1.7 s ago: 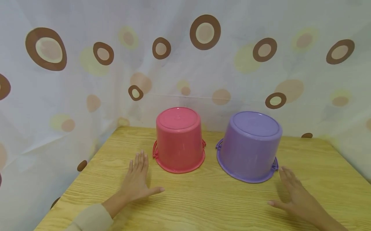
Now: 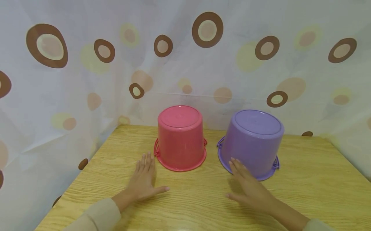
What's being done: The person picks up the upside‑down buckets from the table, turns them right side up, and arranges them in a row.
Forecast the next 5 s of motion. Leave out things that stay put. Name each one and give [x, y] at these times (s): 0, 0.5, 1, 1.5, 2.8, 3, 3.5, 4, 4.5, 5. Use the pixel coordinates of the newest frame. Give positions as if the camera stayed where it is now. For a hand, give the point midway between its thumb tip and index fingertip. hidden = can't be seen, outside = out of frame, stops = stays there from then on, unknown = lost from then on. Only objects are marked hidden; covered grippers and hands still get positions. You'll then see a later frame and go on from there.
pink plastic bucket: [180, 139] [180, 139] [180, 139] [180, 139] [181, 140] [181, 141] [181, 144] [181, 146] [180, 149] [179, 151]
right hand: [229, 174] [217, 168] [211, 163] [208, 160] [205, 165] [205, 167] unknown

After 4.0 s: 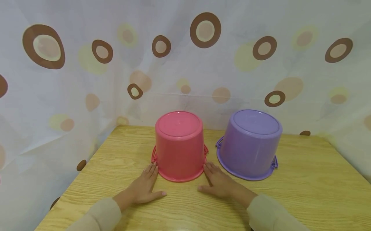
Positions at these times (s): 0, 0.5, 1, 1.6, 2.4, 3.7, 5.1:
left hand: [167, 176] [165, 179] [164, 180] [161, 176] [162, 169] [166, 167] [160, 159]
right hand: [205, 173] [204, 177] [203, 180] [206, 172] [205, 164] [202, 163] [205, 156]

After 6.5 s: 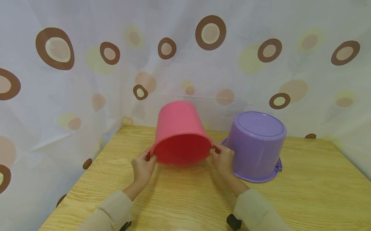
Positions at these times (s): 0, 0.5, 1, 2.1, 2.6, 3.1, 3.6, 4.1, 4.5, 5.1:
pink plastic bucket: [181, 133] [181, 138] [183, 140] [182, 143] [184, 144] [183, 144] [183, 144] [183, 143] [183, 141] [183, 137]
left hand: [159, 149] [157, 134] [156, 128] [158, 122] [161, 121] [160, 122] [161, 134] [162, 136] [163, 132] [164, 128]
right hand: [214, 144] [214, 130] [215, 123] [213, 122] [215, 122] [212, 122] [211, 133] [210, 135] [210, 132] [209, 128]

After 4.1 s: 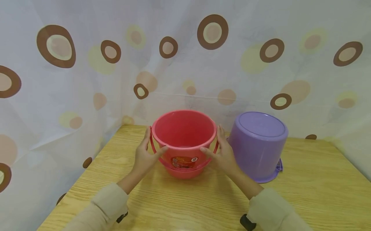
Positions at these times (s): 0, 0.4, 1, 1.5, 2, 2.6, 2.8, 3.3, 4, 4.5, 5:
pink plastic bucket: [184, 143] [184, 141] [184, 137] stops
left hand: [163, 135] [164, 131] [165, 128] [165, 126] [167, 130] [171, 143] [174, 147] [184, 159] [199, 176] [209, 183] [218, 184]
right hand: [212, 135] [211, 132] [210, 128] [209, 126] [208, 135] [217, 152] [221, 157] [235, 170] [250, 177] [260, 176] [274, 170]

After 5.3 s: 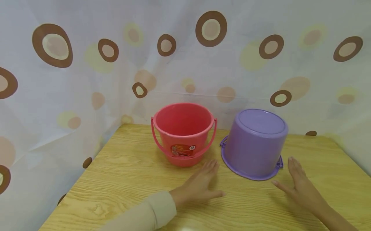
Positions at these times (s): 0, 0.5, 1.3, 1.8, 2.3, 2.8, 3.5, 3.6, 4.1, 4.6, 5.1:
purple plastic bucket: [255, 144] [255, 144] [255, 144] [255, 144] [256, 144] [257, 145] [257, 147] [258, 148] [259, 150] [259, 152] [259, 154]
left hand: [224, 174] [230, 166] [231, 159] [233, 158] [234, 163] [234, 166] [235, 170] [235, 171] [236, 175] [236, 178] unknown
right hand: [282, 167] [280, 165] [275, 164] [274, 164] [273, 165] [274, 166] [274, 167] [274, 167] [276, 169] [276, 170] [277, 172]

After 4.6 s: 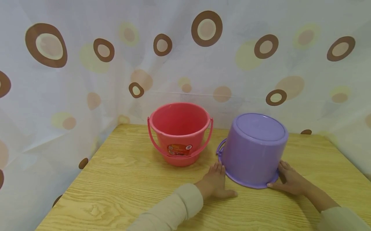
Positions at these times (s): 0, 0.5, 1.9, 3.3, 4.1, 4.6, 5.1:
right hand: [272, 169] [272, 170] [271, 172] [272, 174] [276, 173] [279, 172] [281, 166]

